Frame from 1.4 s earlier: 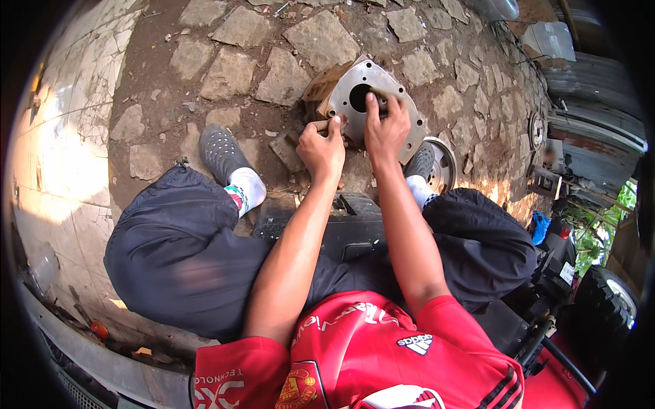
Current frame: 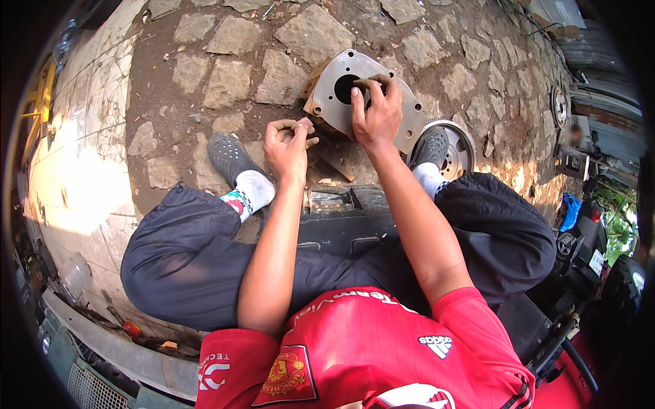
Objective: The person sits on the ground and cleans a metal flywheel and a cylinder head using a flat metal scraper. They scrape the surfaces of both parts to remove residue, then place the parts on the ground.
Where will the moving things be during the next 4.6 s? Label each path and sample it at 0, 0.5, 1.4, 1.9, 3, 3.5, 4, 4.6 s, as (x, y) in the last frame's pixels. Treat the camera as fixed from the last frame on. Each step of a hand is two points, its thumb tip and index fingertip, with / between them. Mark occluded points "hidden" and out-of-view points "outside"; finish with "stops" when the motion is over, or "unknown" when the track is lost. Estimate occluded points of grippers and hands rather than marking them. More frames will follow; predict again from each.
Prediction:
small flat scraper piece: (306, 125) (307, 114) (305, 107) (306, 107) (308, 108) (306, 98) (308, 97) (307, 103)
left hand: (306, 120)/(296, 121) (309, 113)/(301, 103) (305, 106)/(303, 103) (303, 104)/(300, 103) (306, 106)/(302, 103) (302, 99)/(299, 94) stops

